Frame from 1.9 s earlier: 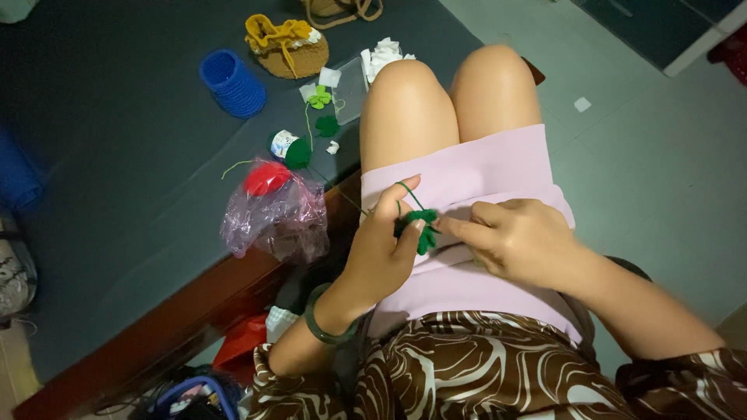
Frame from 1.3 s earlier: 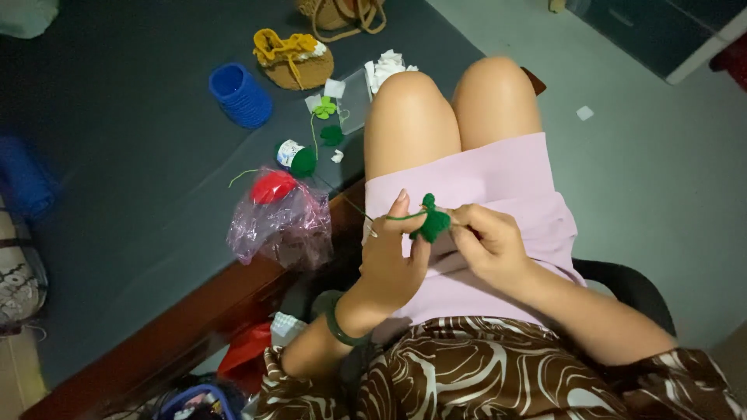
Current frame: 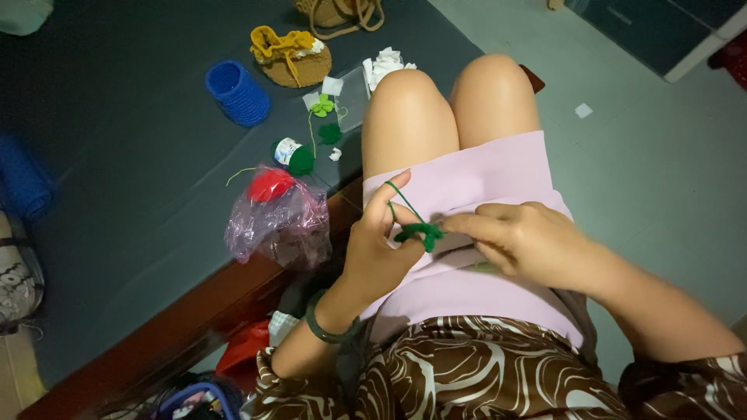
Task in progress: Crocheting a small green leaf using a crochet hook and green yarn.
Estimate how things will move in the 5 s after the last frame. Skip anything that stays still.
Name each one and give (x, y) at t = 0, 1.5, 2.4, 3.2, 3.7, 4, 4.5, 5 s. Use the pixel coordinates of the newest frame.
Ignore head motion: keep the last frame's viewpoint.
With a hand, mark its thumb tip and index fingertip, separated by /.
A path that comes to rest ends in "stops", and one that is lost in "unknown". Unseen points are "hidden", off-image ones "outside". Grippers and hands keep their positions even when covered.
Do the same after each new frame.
dark green crocheted leaf piece: (423, 236) (425, 224) (429, 227) (437, 241) (433, 228) (435, 225) (439, 239) (429, 236)
orange crochet hook: (444, 230) hidden (464, 225) (463, 234) (453, 220) (448, 212) (466, 233) (465, 230)
left hand: (416, 240)/(406, 173) (418, 229)/(404, 174) (428, 236)/(416, 180) (437, 248)/(439, 195) (431, 224)/(457, 227) (439, 224)/(413, 175) (442, 242)/(418, 175) (433, 241)/(411, 171)
right hand: (476, 235)/(449, 226) (474, 232)/(440, 217) (477, 223)/(449, 225) (471, 234)/(440, 233) (464, 227)/(455, 229) (459, 225)/(451, 204) (477, 239)/(469, 216) (471, 237)/(469, 242)

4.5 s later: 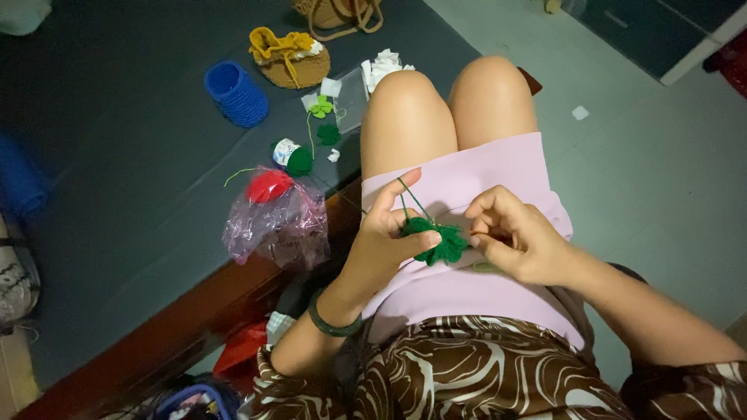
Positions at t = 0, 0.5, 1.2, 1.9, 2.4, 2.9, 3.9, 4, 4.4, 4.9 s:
orange crochet hook: (463, 234) (463, 231) (462, 229) (464, 237) (466, 236) (459, 243) (459, 233) (460, 231) (447, 235) (447, 232)
left hand: (440, 243)/(416, 177) (431, 242)/(409, 173) (426, 246)/(416, 178) (426, 256)/(428, 186) (434, 252)/(426, 190) (434, 244)/(428, 183) (422, 242)/(437, 199) (434, 249)/(433, 194) (444, 243)/(422, 179) (429, 242)/(413, 179)
right hand: (474, 240)/(467, 217) (469, 238)/(467, 243) (482, 232)/(481, 240) (491, 238)/(483, 247) (478, 241)/(458, 226) (471, 248)/(437, 235) (471, 241)/(452, 226) (469, 242)/(449, 228) (460, 244)/(441, 231) (462, 244)/(448, 235)

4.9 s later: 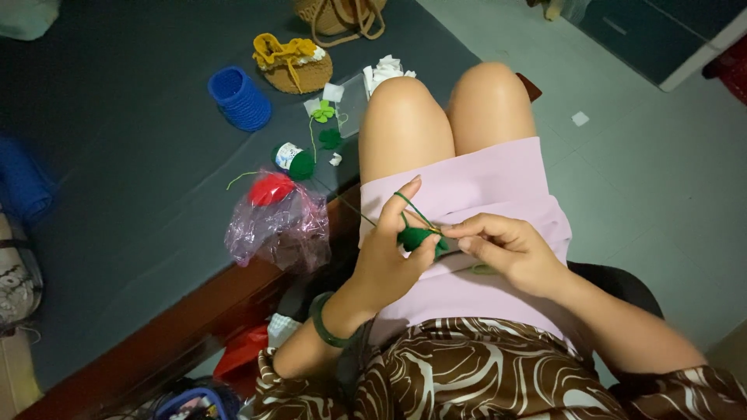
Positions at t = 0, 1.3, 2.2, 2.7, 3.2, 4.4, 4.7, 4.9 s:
orange crochet hook: (446, 233) (459, 231) (458, 243) (461, 242) (460, 233) stops
left hand: (428, 242)/(412, 181) (431, 245)/(399, 173) (428, 257)/(414, 179) (430, 251)/(414, 176) (430, 242)/(415, 177) (439, 238)/(408, 171) (437, 242)/(405, 170) (439, 249)/(411, 174)
right hand: (461, 245)/(446, 236) (468, 235)/(460, 232) (479, 242)/(466, 246) (471, 245)/(465, 242) (474, 240)/(444, 223) (466, 236)/(462, 227) (481, 234)/(467, 227) (485, 238)/(474, 235)

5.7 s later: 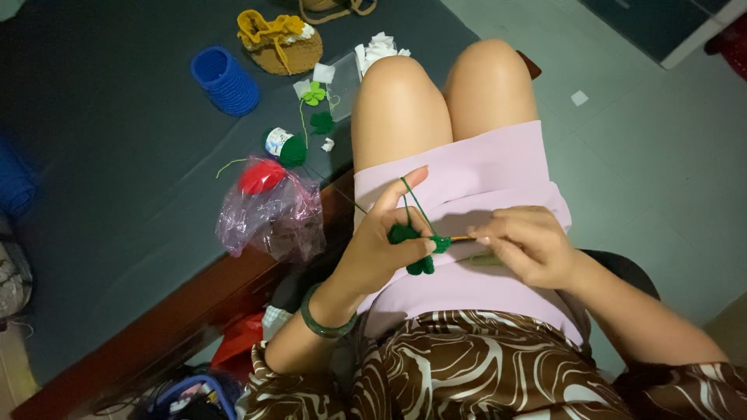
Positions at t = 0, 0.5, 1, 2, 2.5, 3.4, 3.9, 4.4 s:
orange crochet hook: (461, 238) (451, 227) (443, 213) (458, 235) (457, 234) (459, 239) (452, 234) (450, 223)
left hand: (435, 250)/(424, 173) (432, 235)/(415, 168) (440, 229)/(404, 167) (435, 249)/(418, 174) (435, 252)/(420, 174) (432, 249)/(423, 180) (434, 238)/(427, 181) (440, 231)/(414, 173)
right hand: (487, 235)/(471, 238) (465, 237)/(441, 228) (451, 227)/(443, 209) (489, 250)/(471, 235) (482, 243)/(473, 239) (470, 243)/(448, 224) (467, 239)/(443, 228) (458, 230)/(451, 210)

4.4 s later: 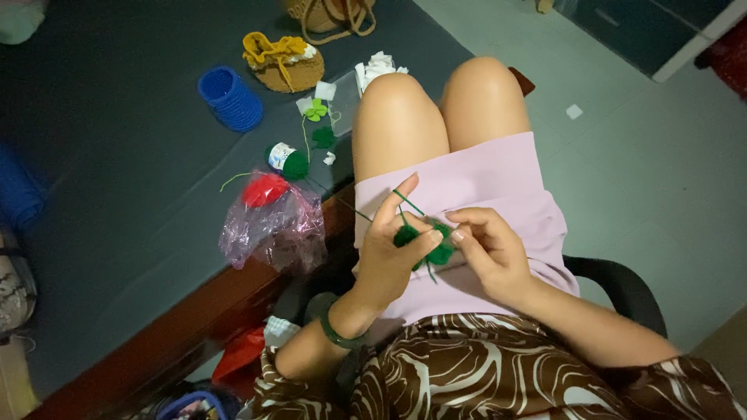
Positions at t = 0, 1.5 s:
orange crochet hook: (448, 229) (457, 247)
left hand: (438, 236)/(412, 181) (433, 239)/(428, 193)
right hand: (456, 235)/(449, 216) (463, 254)/(461, 265)

